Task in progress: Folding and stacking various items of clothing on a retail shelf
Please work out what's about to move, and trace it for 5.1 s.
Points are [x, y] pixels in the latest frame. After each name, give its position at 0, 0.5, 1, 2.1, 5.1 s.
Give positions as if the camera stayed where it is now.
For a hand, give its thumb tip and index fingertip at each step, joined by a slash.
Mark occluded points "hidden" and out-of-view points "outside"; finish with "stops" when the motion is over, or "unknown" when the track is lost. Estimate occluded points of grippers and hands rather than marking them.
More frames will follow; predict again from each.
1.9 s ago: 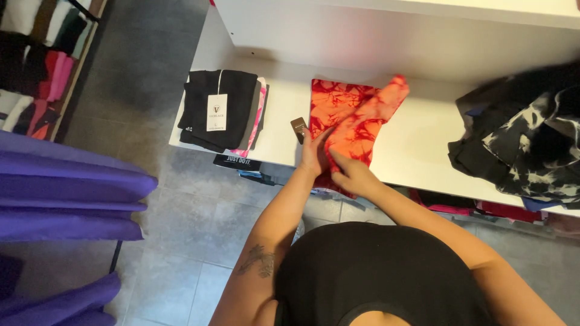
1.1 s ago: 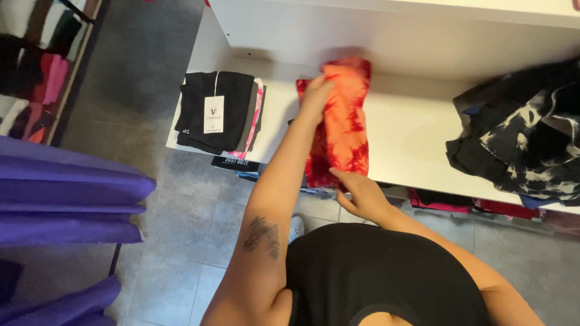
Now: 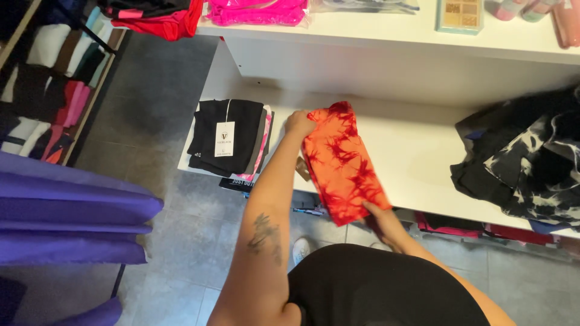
orange tie-dye shorts: [343, 163] [360, 162] [361, 162] [359, 164] hidden
left hand: [315, 121]/[310, 114] [309, 150]/[301, 150] [309, 139]/[302, 139] [313, 192]/[312, 187] outside
right hand: [356, 198]/[362, 188] [403, 160]/[413, 144] [375, 185]/[388, 155] [409, 191]/[407, 187] unknown

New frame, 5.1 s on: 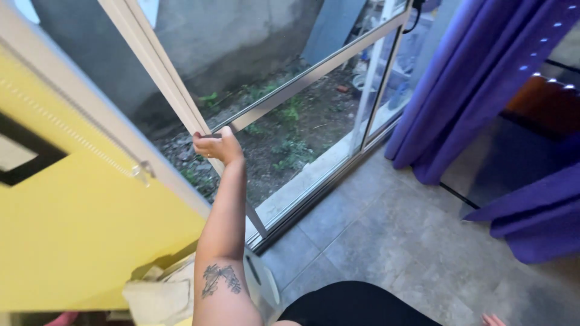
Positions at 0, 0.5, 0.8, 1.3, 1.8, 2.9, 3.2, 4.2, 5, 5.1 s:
sliding glass door: [304, 86] [372, 49] [405, 28] [449, 26] [449, 26] hidden hidden hidden hidden hidden
left hand: [226, 133]/[197, 133] [324, 85]/[292, 79] [365, 68]/[344, 56] [440, 280]/[442, 271] outside outside outside outside outside outside

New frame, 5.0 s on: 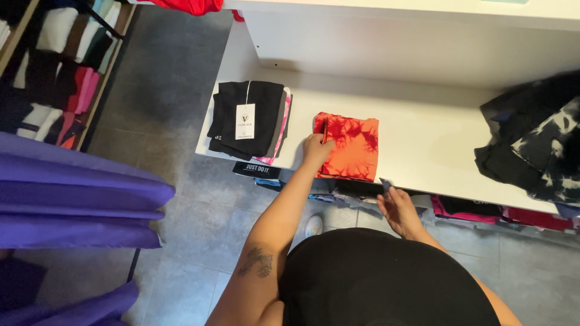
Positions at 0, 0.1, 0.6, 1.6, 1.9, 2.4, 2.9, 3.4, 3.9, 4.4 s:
orange tie-dye shorts: [349, 147] [348, 146] [348, 143] [347, 155] [335, 156] [250, 107] [244, 114] [249, 113] [290, 100] hidden
left hand: [334, 142]/[330, 142] [331, 142]/[327, 141] [344, 158]/[342, 137] [339, 148]/[328, 143] [315, 144]/[314, 143] [233, 98]/[219, 93] [239, 93]/[235, 78] [253, 100]/[245, 82] [451, 228]/[457, 230] [535, 286]/[527, 281]
right hand: [389, 186]/[391, 191] [390, 187]/[392, 188] [374, 146]/[373, 139] [361, 146]/[367, 145] [356, 140]/[357, 135] [272, 115]/[279, 102] [249, 113]/[251, 86] [258, 127]/[260, 92] [477, 276]/[473, 265] outside

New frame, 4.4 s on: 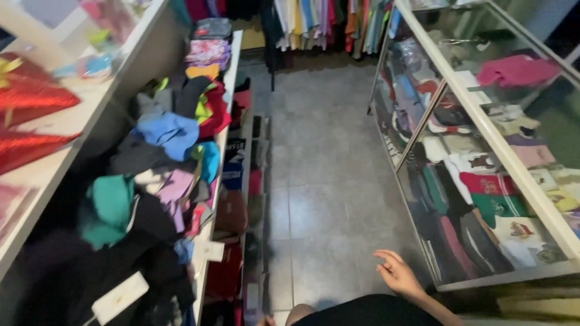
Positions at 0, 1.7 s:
right hand: [378, 265]/[372, 255] [461, 17]/[462, 14]

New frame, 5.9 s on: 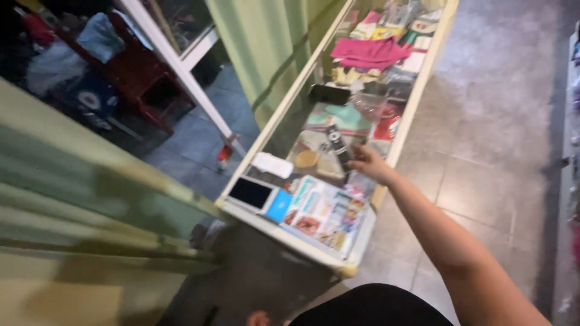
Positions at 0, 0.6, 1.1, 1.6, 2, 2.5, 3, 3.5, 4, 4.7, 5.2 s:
left hand: [260, 301]/[261, 296] [354, 100]/[335, 91] [399, 83]/[391, 90] [459, 98]/[448, 105] [484, 119]/[466, 121] [512, 22]/[504, 20] [570, 2]/[562, 7] outside outside outside outside
right hand: [350, 164]/[352, 149] [514, 198]/[511, 193] unknown

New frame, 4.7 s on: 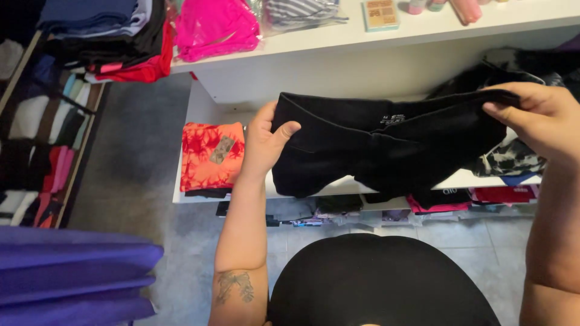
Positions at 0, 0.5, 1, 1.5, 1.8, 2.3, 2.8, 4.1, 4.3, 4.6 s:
black shorts with white tag: [385, 143] [382, 104] [362, 152] [361, 156] [363, 157] [367, 156] [342, 153] [327, 156] [331, 159] [351, 164]
left hand: [298, 121]/[293, 104] [298, 96]/[297, 88] [324, 198]/[330, 193] [346, 182]/[340, 163] [336, 207]/[340, 190] [396, 144]/[387, 149] [408, 133]/[393, 128] [308, 155]/[294, 158] [314, 173]/[312, 163] [299, 167]/[286, 160]
right hand: [487, 106]/[482, 92] [485, 86]/[479, 71] [423, 203]/[430, 196] [414, 201]/[415, 203] [416, 197]/[417, 200] [425, 184]/[428, 184] [384, 183]/[387, 177] [366, 164]/[369, 158] [347, 177]/[351, 178] [365, 179]/[367, 179]

